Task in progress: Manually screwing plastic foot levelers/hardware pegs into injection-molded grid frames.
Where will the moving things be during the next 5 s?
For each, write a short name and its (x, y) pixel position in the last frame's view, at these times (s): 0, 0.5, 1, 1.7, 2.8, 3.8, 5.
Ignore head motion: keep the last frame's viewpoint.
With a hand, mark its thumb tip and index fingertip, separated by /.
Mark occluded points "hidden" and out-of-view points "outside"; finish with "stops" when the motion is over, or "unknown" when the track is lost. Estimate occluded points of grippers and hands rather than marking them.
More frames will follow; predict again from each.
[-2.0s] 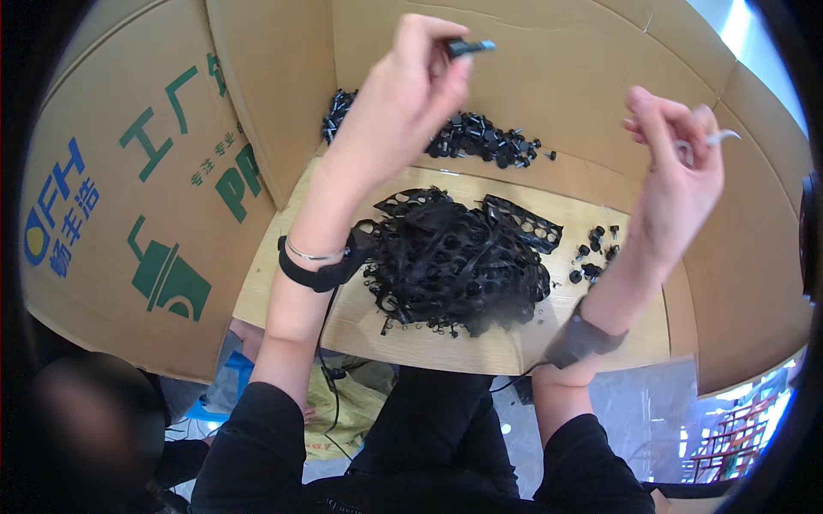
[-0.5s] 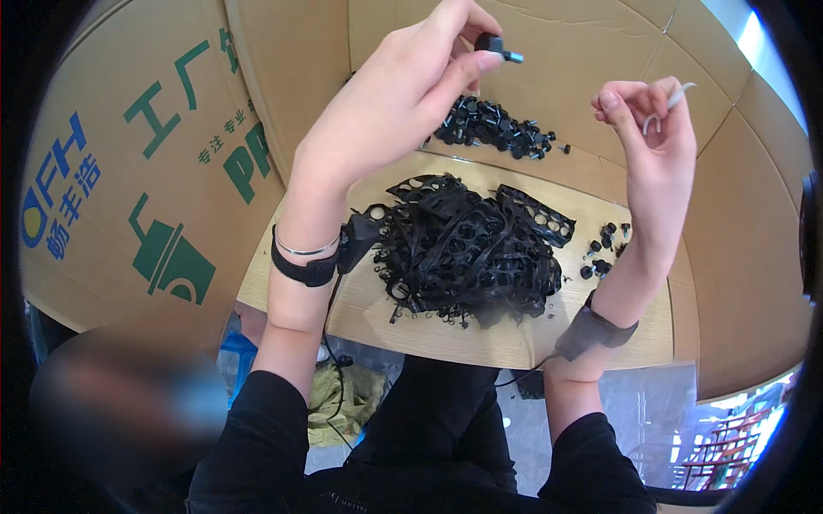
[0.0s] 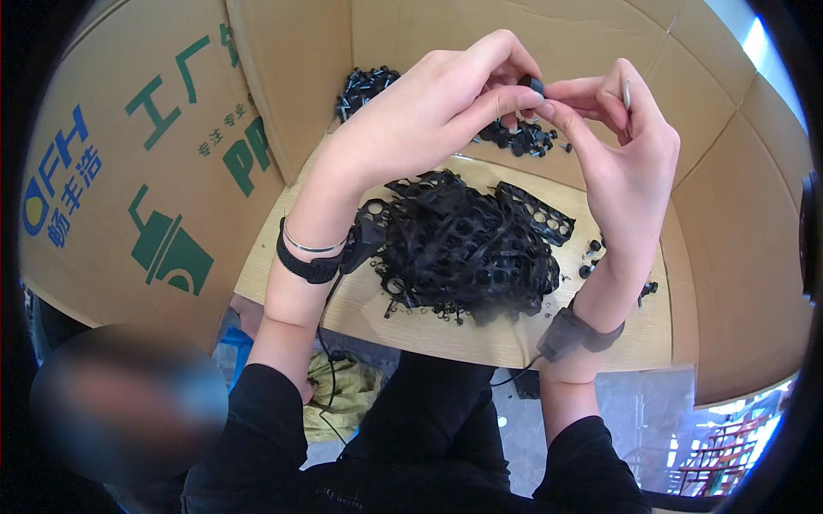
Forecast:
black foot leveler with threaded stud: (532, 87) (541, 77) (515, 78) (548, 92) (539, 65) (547, 84) (543, 76)
small white curved trimming tool: (628, 95) (639, 92) (655, 103) (650, 97) (651, 119) (646, 99) (680, 110)
left hand: (527, 96)/(531, 84) (521, 87)/(533, 64) (505, 90)/(505, 73) (531, 91)/(539, 88) (531, 85)/(527, 59) (538, 88)/(535, 73) (532, 95)/(527, 69)
right hand: (558, 101)/(612, 123) (585, 89)/(630, 120) (608, 102)/(624, 118) (579, 88)/(636, 120) (599, 128)/(646, 148) (573, 91)/(632, 125) (624, 91)/(646, 104)

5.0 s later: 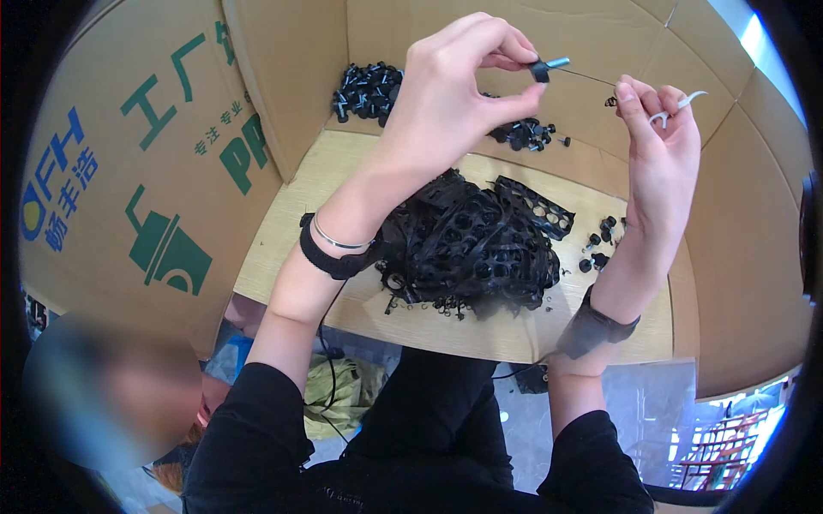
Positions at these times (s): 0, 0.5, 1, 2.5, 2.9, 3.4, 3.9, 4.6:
black foot leveler with threaded stud: (544, 69) (524, 77) (546, 85) (498, 48) (519, 96) (533, 89) (498, 117) (460, 149)
small white curved trimming tool: (680, 104) (693, 111) (664, 93) (636, 94) (657, 84) (581, 79) (587, 80) (509, 116)
left hand: (533, 89)/(528, 63) (513, 87)/(509, 65) (527, 92)/(536, 65) (516, 64)/(505, 49) (515, 104)/(517, 77) (523, 90)/(519, 66) (365, 4)/(358, 23) (467, 178)/(454, 134)
right hand: (624, 85)/(647, 98) (646, 82)/(662, 100) (595, 73)/(635, 103) (586, 94)/(618, 100) (617, 82)/(629, 92) (557, 93)/(555, 90) (553, 121)/(574, 124) (471, 147)/(501, 139)

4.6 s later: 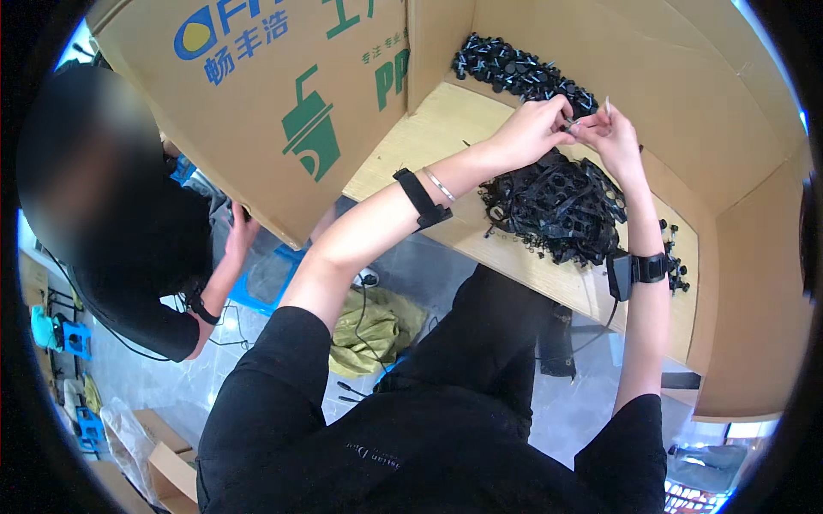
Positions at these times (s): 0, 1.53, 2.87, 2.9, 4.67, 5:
black foot leveler with threaded stud: hidden hidden (668, 131) (664, 129) (678, 124) (686, 140)
small white curved trimming tool: (608, 111) hidden (734, 167) (730, 165) (720, 148) (721, 175)
left hand: (571, 147)/(567, 112) (489, 155)/(481, 128) (645, 131)/(645, 117) (643, 125)/(641, 114) (659, 113)/(662, 110) (667, 128)/(658, 121)
right hand: (576, 126)/(599, 126) (662, 246)/(670, 248) (657, 137)/(706, 157) (656, 135)/(703, 156) (700, 114)/(675, 132) (698, 135)/(691, 174)

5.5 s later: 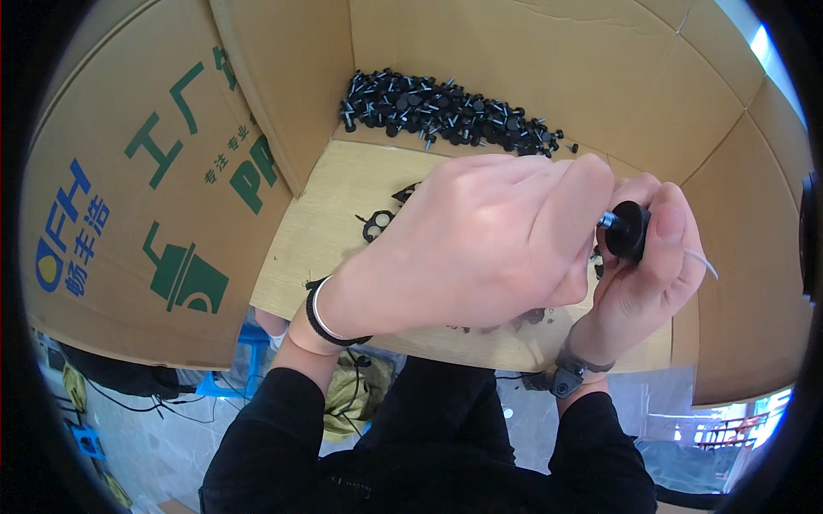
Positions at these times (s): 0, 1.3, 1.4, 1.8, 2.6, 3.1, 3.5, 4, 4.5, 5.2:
black foot leveler with threaded stud: (624, 229) (587, 198) (592, 202) (589, 209) (588, 213) (585, 225) (580, 176) (591, 197) (589, 201) (561, 191)
small white curved trimming tool: (701, 261) (625, 179) (623, 183) (619, 187) (618, 191) (614, 206) (628, 172) (621, 186) (624, 189) (692, 249)
left hand: (552, 229)/(571, 205) (581, 239)/(598, 143) (580, 244)/(600, 144) (576, 249)/(586, 138) (578, 255)/(588, 159) (568, 263)/(588, 182) (577, 204)/(591, 136) (588, 226)/(605, 141) (584, 255)/(602, 141) (546, 214)/(558, 116)
right hand: (653, 196)/(622, 234) (628, 187)/(621, 180) (624, 191)/(619, 185) (622, 196)/(615, 183) (624, 201)/(616, 189) (600, 206)/(607, 195) (638, 180)/(637, 174) (625, 192)/(635, 189) (619, 198)/(638, 191) (589, 195)/(660, 229)

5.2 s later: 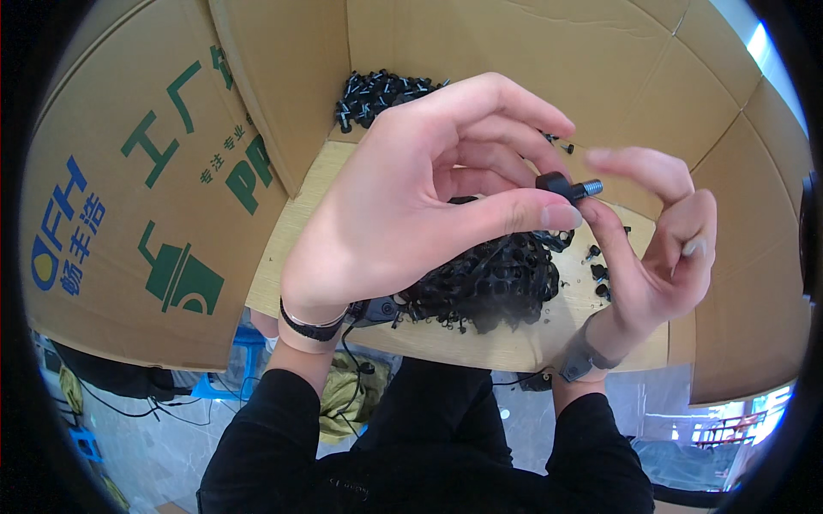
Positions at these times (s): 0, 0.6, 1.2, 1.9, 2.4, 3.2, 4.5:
black foot leveler with threaded stud: (562, 190) (552, 139) (542, 100) (537, 95) (573, 114) (556, 106) (468, 123)
small white curved trimming tool: (693, 248) (672, 195) (719, 171) (750, 185) (671, 147) (701, 157) (520, 135)
left hand: (547, 214)/(559, 115) (542, 218)/(579, 183) (514, 112)/(546, 83) (515, 109)/(532, 72) (553, 129)/(559, 98) (541, 132)/(546, 91) (470, 122)/(463, 113)
right hand: (590, 194)/(661, 228) (591, 194)/(639, 219) (666, 137)/(684, 174) (706, 157)/(712, 163) (595, 139)/(647, 169) (664, 155)/(688, 161) (498, 171)/(523, 167)

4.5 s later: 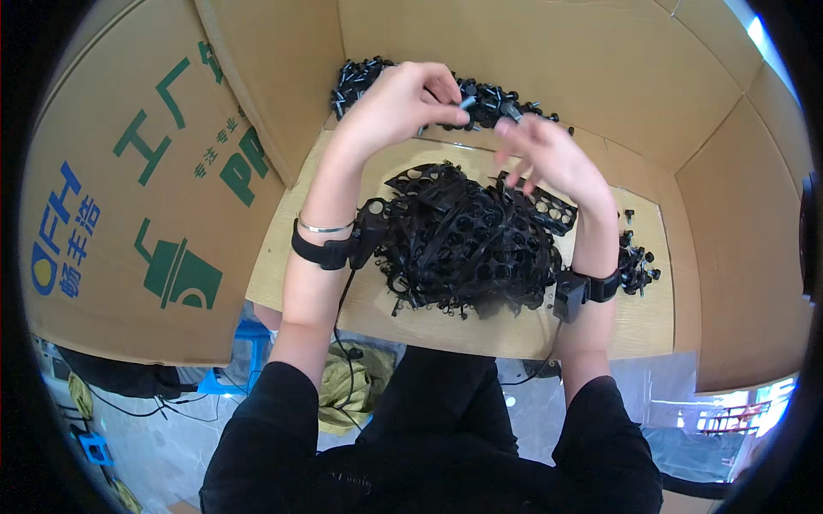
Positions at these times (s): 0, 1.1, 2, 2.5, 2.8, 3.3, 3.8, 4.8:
black foot leveler with threaded stud: hidden hidden (581, 186) (520, 141) (506, 125) (528, 131) (548, 132) (536, 133)
small white curved trimming tool: (514, 116) (624, 209) (676, 259) (679, 149) (662, 120) (689, 137) (677, 210) (686, 170)
left hand: (462, 104)/(455, 95) (489, 81)/(489, 94) (552, 219)/(589, 140) (513, 179)/(519, 79) (500, 165)/(505, 97) (529, 163)/(540, 94) (524, 167)/(548, 99) (505, 147)/(527, 45)
right hand: (493, 153)/(519, 148) (602, 221)/(617, 216) (591, 197)/(645, 243) (541, 141)/(635, 170) (539, 115)/(619, 146) (580, 122)/(653, 158) (592, 135)/(622, 169) (549, 159)/(637, 183)

